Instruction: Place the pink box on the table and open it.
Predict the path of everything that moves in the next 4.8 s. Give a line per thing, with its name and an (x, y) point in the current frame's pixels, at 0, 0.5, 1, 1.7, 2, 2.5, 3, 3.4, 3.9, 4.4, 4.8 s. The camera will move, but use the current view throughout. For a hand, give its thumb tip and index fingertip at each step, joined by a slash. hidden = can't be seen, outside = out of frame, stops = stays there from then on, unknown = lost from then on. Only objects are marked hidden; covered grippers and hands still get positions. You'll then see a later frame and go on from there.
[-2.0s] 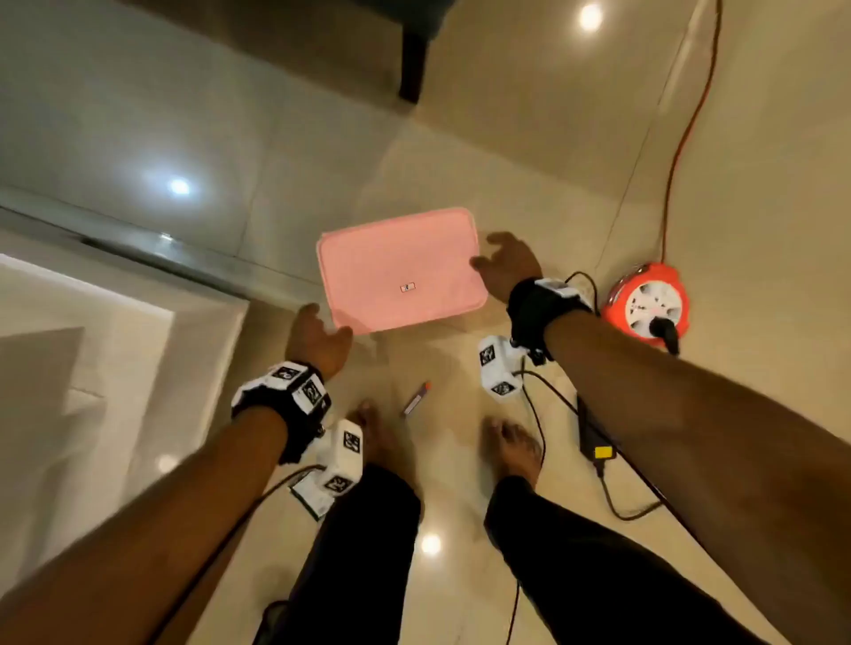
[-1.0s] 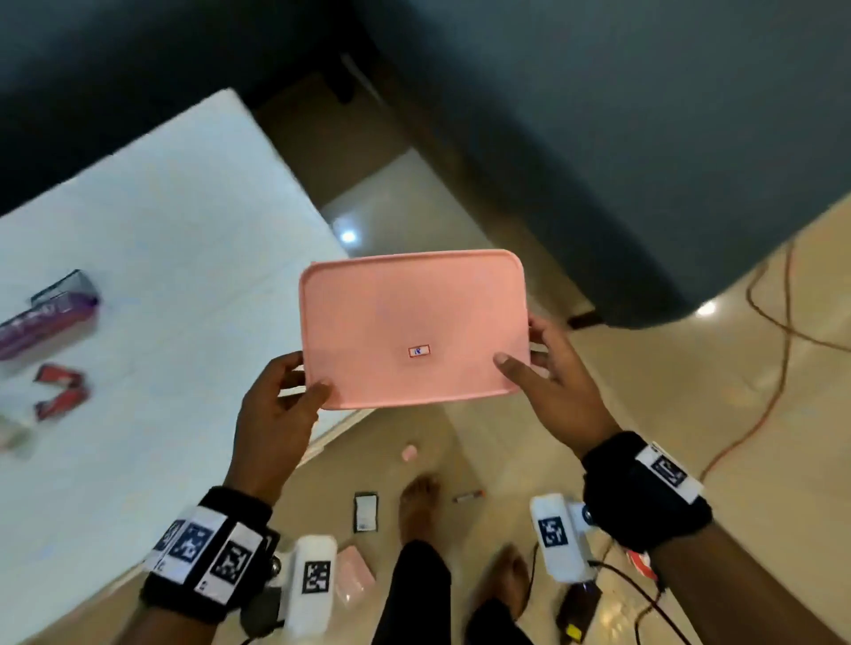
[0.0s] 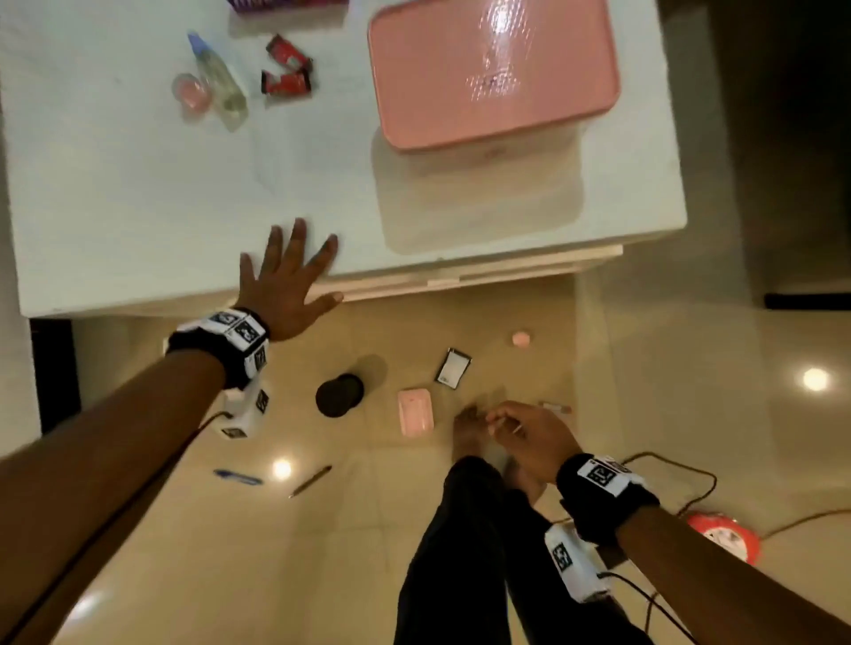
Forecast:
small pink lid: (415, 411) (415, 411) (394, 426) (282, 162) stops
small clear plastic box: (416, 416) (416, 416) (399, 436) (288, 172) stops
black mesh pen holder: (339, 395) (339, 395) (339, 395) (339, 395) (339, 395) (339, 395) (326, 392) (271, 387) (104, 247) (134, 169) (152, 185)
left hand: (341, 298)/(332, 238) (338, 314)/(330, 242) (337, 301)/(325, 232) (276, 276)/(187, 217) (274, 277)/(182, 211) (213, 279)/(160, 233) (134, 296)/(94, 255) (125, 292)/(86, 250) (129, 294)/(98, 254) (138, 296)/(99, 256) (137, 295)/(96, 253)
right hand: (493, 433)/(485, 430) (388, 421)/(415, 388) (382, 430)/(408, 403) (280, 212)/(306, 185) (305, 256)/(321, 232) (339, 438)/(347, 410) (305, 411)/(325, 386) (266, 388)/(287, 362) (97, 280)/(152, 236) (138, 218)/(154, 152) (173, 229)/(182, 150)

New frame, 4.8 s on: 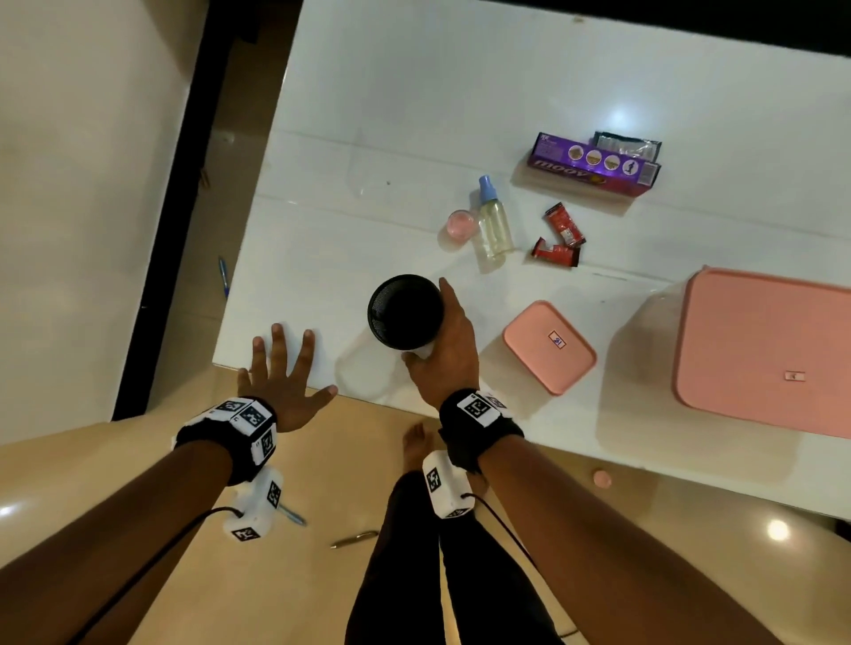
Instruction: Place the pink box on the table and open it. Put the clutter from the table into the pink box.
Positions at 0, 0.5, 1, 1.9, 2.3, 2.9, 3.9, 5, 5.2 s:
large pink lid: (778, 351) (778, 351) (778, 351) (778, 351) (778, 351) (759, 345) outside (832, 182) (807, 185)
small pink lid: (549, 347) (549, 347) (534, 330) (555, 354) (551, 360) stops
small clear plastic box: (547, 354) (547, 354) (528, 339) (502, 339) (519, 330) stops
left hand: (335, 388)/(307, 333) (451, 425)/(431, 388) (522, 384)/(539, 330) (499, 363)/(470, 310) (531, 390)/(526, 330) (723, 364)/(706, 294) (729, 334)/(709, 308) (626, 351)/(640, 318) (629, 350)/(640, 316)
right hand: (407, 356)/(442, 288) (526, 411)/(542, 355) (516, 384)/(542, 315) (571, 373)/(580, 358) (673, 393)/(687, 358) (733, 342)/(707, 272) outside outside outside/(848, 259)

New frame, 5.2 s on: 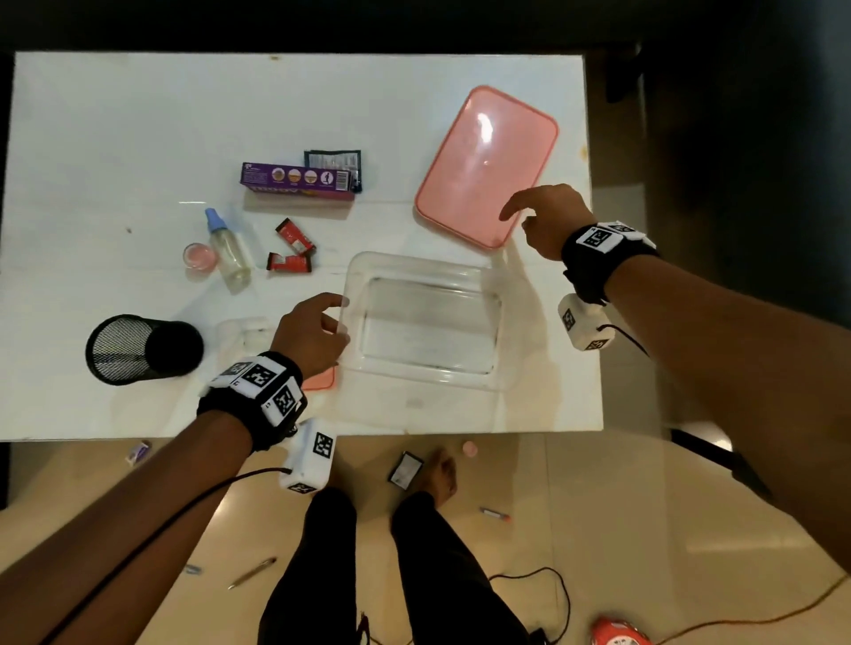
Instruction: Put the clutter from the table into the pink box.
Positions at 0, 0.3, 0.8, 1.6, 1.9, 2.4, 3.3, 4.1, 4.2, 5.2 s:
purple Moov carton: (298, 181) (298, 181) (298, 181) (295, 202) (363, 298) (380, 309) (429, 295) stops
dark-edged sachet: (334, 162) (334, 162) (334, 162) (371, 124) (432, 281) (420, 315) (485, 332) (410, 341) (401, 339) (403, 337)
left hand: (342, 336)/(349, 304) (350, 329)/(349, 301) (297, 211)/(303, 163) (299, 198)/(283, 196) (369, 311)/(352, 287) (387, 320)/(367, 260) (415, 296)/(426, 277) (380, 311)/(404, 238) (377, 298)/(401, 243) (334, 278)/(333, 239)
right hand: (535, 222)/(506, 220) (491, 216)/(479, 215) (374, 168)/(361, 140) (390, 145)/(396, 145) (433, 307)/(438, 305) (422, 331)/(429, 316) (493, 350)/(493, 334) (431, 339)/(421, 334) (423, 334)/(413, 325) (394, 291)/(399, 276)

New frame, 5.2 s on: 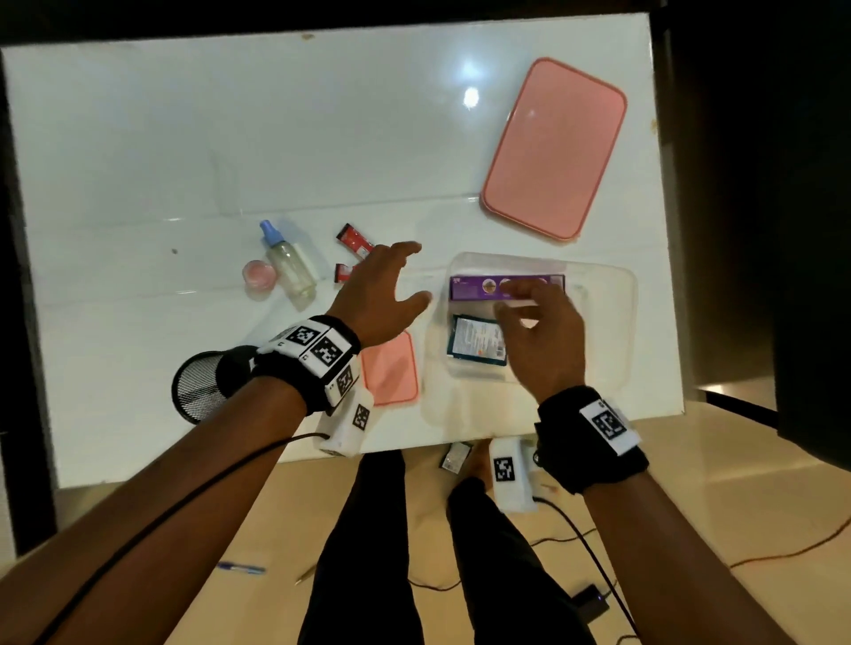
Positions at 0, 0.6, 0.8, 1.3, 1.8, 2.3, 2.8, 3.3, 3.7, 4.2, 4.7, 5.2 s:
small red packet: (355, 241) (352, 241) (355, 244) (468, 254) (508, 336) (482, 340) stops
small red packet: (344, 273) (351, 276) (353, 277) (359, 280) (413, 305) (461, 326) stops
clear spray bottle with blue cap: (287, 261) (287, 261) (287, 261) (287, 261) (287, 261) (287, 261) (287, 261) (294, 256) (516, 291) (495, 361) (507, 362) (507, 362)
small round pink jar: (259, 275) (259, 275) (259, 275) (259, 275) (259, 275) (259, 275) (259, 275) (268, 272) (379, 260) (461, 348) stops
left hand: (425, 292)/(415, 248) (350, 305)/(359, 282) (334, 315)/(347, 293) (348, 277)/(361, 265) (498, 343)/(491, 323) (415, 325)/(410, 317) (251, 280)/(240, 247) (271, 285)/(258, 263) (383, 278)/(376, 250) (454, 360)/(470, 324) (525, 401)/(524, 388) (503, 571)/(508, 564)
right hand: (499, 304)/(503, 288) (348, 232)/(358, 223) (346, 243)/(356, 234) (448, 259)/(448, 248) (506, 333)/(505, 321) (511, 310)/(505, 302) (278, 280)/(284, 223) (272, 275)/(289, 211) (497, 318)/(534, 233) (526, 361)/(505, 339) (641, 381)/(628, 362) (584, 554)/(579, 544)

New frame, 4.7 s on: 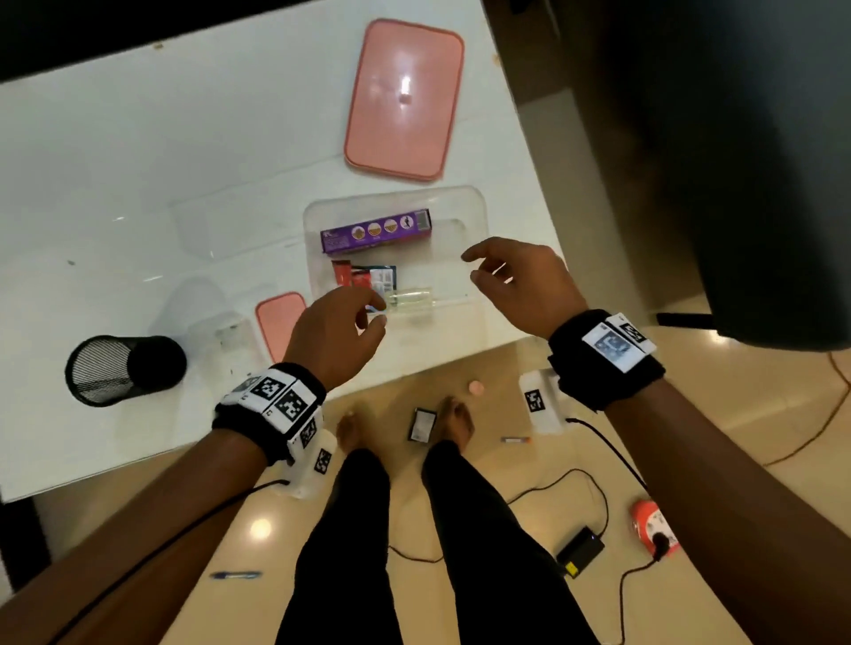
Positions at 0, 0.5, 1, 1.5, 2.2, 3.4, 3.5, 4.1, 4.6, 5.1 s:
small round pink jar: (476, 387) (476, 387) (476, 387) (479, 410) (406, 315) (419, 254) stops
small tube with orange cap: (516, 439) (516, 439) (516, 439) (506, 463) (507, 319) (436, 282) stops
dark-edged sachet: (423, 426) (423, 426) (423, 426) (423, 426) (423, 426) (423, 426) (423, 426) (423, 426) (413, 451) (289, 561)
left hand: (382, 316)/(382, 306) (443, 504)/(449, 498) (469, 416)/(474, 387) (477, 422)/(478, 406) (416, 340)/(409, 303) (370, 349)/(376, 338) (368, 380)/(375, 371) (379, 517)/(382, 512) (355, 512)/(356, 507) (293, 577)/(270, 574)
right hand: (475, 271)/(463, 258) (530, 478)/(525, 470) (521, 434)/(534, 441) (520, 458)/(522, 447) (516, 320)/(528, 300) (452, 262)/(439, 260) (446, 290)/(434, 288) (426, 460)/(408, 442) (419, 450)/(415, 444) (297, 583)/(298, 588)

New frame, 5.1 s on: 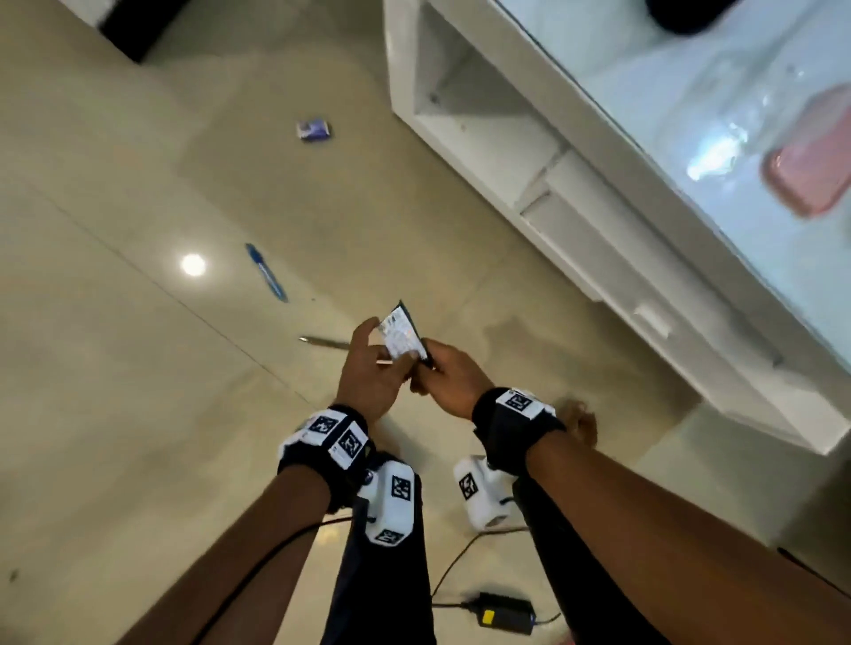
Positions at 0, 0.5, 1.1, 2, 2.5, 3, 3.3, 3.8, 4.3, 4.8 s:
dark-edged sachet: (404, 335) (148, 260) (197, 29) (251, 21) outside outside outside outside outside outside
small purple and white pack: (314, 130) (314, 130) (314, 130) (298, 109) outside outside outside outside outside hidden
left hand: (413, 353)/(383, 322) (135, 265)/(140, 251) (190, 34)/(212, 21) (246, 33)/(268, 18) outside outside outside outside outside outside
right hand: (411, 363)/(401, 367) (330, 273)/(333, 276) (278, 66)/(278, 66) (296, 97)/(312, 100) outside outside outside outside outside outside

